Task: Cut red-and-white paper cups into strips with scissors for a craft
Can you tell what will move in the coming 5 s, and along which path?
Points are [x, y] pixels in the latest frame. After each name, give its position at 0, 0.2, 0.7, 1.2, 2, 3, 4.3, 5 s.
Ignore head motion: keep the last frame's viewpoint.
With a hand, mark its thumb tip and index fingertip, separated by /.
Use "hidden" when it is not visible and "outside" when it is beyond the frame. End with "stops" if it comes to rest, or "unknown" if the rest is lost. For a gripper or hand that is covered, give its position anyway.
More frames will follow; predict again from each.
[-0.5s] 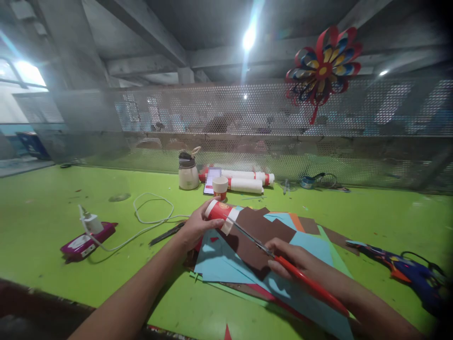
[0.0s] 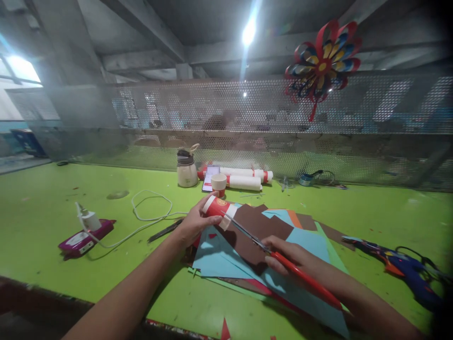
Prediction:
red-and-white paper cup: [220, 212] [220, 211] [221, 211] [222, 212] [226, 215] [230, 218] [224, 215] [222, 218]
left hand: [222, 218]/[217, 191] [222, 217]/[216, 190] [223, 218]/[218, 190] [224, 219]/[221, 193] [226, 225]/[221, 193] [229, 227]/[226, 196] [224, 222]/[222, 200] [219, 223]/[224, 205]
right hand: [265, 259]/[266, 262] [266, 258]/[266, 260] [267, 258]/[263, 262] [264, 260]/[270, 269] [265, 262]/[272, 272] [261, 263]/[263, 271] [265, 267]/[262, 264] [272, 263]/[266, 248]

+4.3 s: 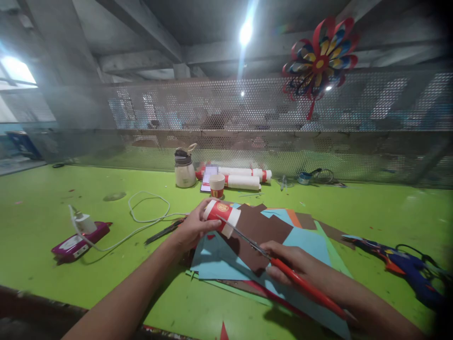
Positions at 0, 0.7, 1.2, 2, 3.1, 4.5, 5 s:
red-and-white paper cup: [222, 216] [220, 219] [222, 212] [223, 210] [218, 206] [218, 204] [227, 209]
large red-handled scissors: [275, 262] [279, 254] [281, 249] [282, 248] [274, 249] [278, 250] [273, 254]
left hand: [221, 223]/[220, 201] [217, 225]/[222, 205] [219, 221]/[223, 202] [219, 221]/[220, 200] [218, 213]/[215, 200] [220, 212]/[212, 192] [226, 218]/[224, 197]
right hand: [264, 269]/[261, 266] [271, 264]/[265, 249] [273, 261]/[269, 241] [272, 256]/[270, 238] [265, 257]/[263, 241] [264, 256]/[265, 240] [265, 262]/[263, 241]

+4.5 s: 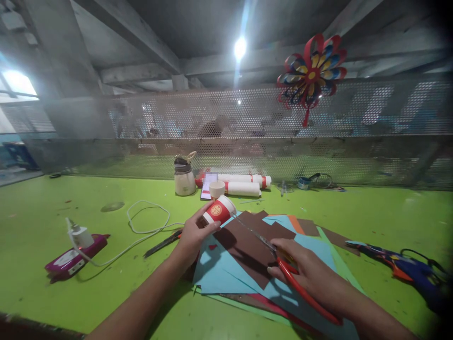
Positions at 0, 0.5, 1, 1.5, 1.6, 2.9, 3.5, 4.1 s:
red-and-white paper cup: [219, 212] [229, 218] [232, 219] stops
large red-handled scissors: [282, 260] [278, 263] [277, 268] stops
left hand: [221, 221]/[213, 200] [229, 227]/[225, 205] [232, 231]/[230, 207] [232, 230]/[229, 206] [233, 230]/[229, 206] [226, 225]/[228, 207] [229, 226]/[226, 206] [224, 223]/[231, 221]
right hand: [269, 266]/[268, 249] [270, 273]/[267, 250] [275, 272]/[266, 253] [280, 268]/[261, 248] [280, 268]/[262, 248] [275, 269]/[258, 252] [274, 272]/[259, 259] [274, 272]/[260, 263]

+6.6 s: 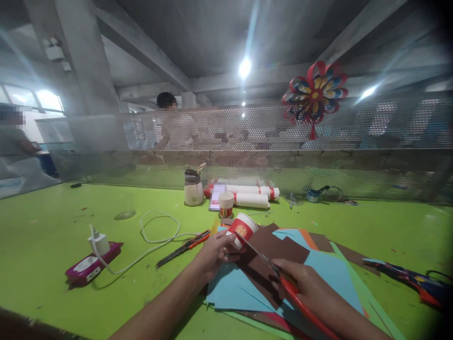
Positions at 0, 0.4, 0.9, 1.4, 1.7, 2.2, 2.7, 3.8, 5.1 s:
right hand: [275, 281]/[272, 286] [274, 281]/[268, 283] [272, 281]/[260, 273] [275, 284]/[263, 277] [274, 280]/[269, 283] [277, 281]/[272, 287] [276, 280]/[270, 285] [284, 284]/[273, 283] [281, 283]/[266, 274]

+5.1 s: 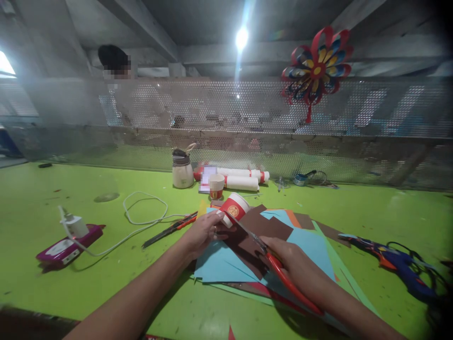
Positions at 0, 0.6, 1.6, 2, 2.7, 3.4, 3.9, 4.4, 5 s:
left hand: [225, 213]/[231, 216] [225, 214]/[230, 216] [230, 221]/[232, 212] [231, 219]/[232, 210] [231, 218]/[234, 214] [225, 216]/[233, 219] [230, 219]/[235, 218] stops
right hand: [267, 258]/[253, 250] [267, 257]/[255, 254] [267, 258]/[255, 256] [269, 260]/[256, 257] [269, 260]/[256, 259] [264, 259]/[258, 262] [270, 262]/[261, 261] [271, 261]/[257, 255] [270, 261]/[266, 267]

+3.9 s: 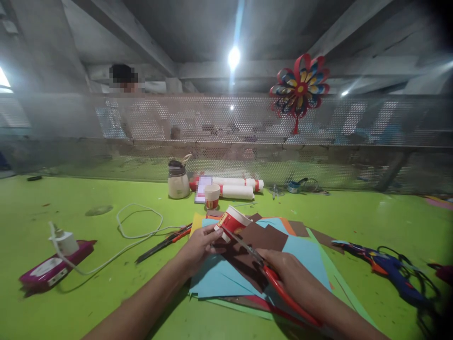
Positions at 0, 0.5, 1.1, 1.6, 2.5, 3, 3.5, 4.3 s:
right hand: [265, 272]/[256, 272] [266, 271]/[253, 266] [266, 271]/[262, 278] [265, 270]/[252, 267] [262, 273]/[257, 276] [264, 273]/[261, 278] [268, 273]/[263, 275] [271, 275]/[265, 275]

